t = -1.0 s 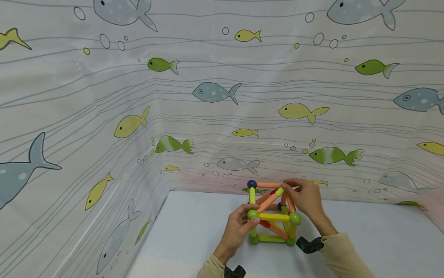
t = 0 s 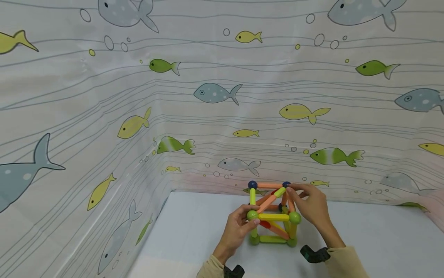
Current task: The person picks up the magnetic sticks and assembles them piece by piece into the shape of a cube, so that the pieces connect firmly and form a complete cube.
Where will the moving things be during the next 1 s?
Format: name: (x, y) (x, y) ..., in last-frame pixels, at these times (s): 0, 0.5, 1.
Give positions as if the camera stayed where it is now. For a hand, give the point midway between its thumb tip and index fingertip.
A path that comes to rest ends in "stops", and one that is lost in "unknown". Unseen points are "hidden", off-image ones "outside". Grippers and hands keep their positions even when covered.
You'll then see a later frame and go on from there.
right hand: (286, 189) (289, 203) unknown

